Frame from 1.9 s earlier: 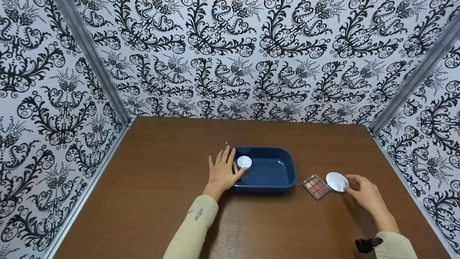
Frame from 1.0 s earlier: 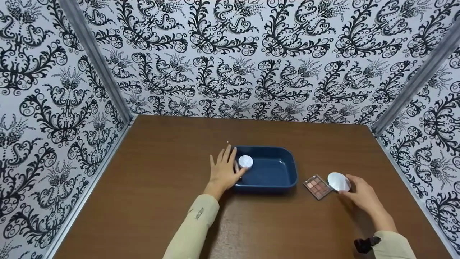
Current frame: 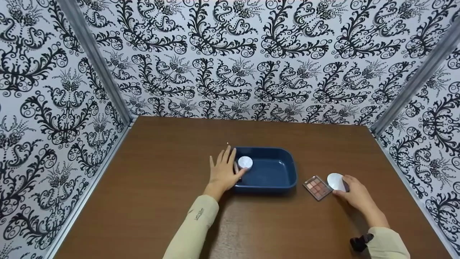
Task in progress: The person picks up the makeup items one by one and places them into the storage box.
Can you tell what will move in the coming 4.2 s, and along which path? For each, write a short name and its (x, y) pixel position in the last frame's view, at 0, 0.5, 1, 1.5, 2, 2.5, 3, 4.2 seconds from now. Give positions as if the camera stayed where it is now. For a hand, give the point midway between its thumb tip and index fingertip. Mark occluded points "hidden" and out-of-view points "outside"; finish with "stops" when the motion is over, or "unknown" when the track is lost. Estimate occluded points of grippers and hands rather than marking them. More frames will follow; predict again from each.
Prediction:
large round white compact: (337, 183) (337, 182) (337, 182) (336, 182) (336, 180) (333, 172) (318, 162) (286, 159)
right hand: (340, 186) (340, 186) (340, 186) (339, 185) (339, 183) (334, 175) (319, 165) (287, 162)

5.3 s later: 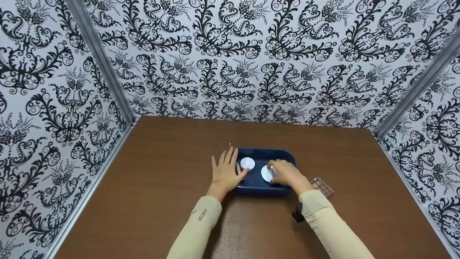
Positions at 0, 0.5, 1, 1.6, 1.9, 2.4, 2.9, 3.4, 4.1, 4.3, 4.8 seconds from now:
right hand: (270, 177) (267, 172) (267, 170) (274, 166) (281, 167) (299, 171) (317, 179) (322, 190) (324, 192) (324, 191) (325, 187)

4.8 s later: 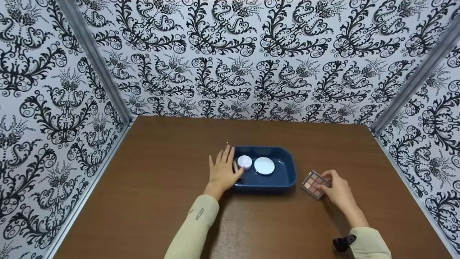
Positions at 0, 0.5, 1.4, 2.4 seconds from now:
square eyeshadow palette: (315, 185) (315, 180) (305, 164) (272, 175)
right hand: (322, 183) (325, 178) (316, 162) (278, 169)

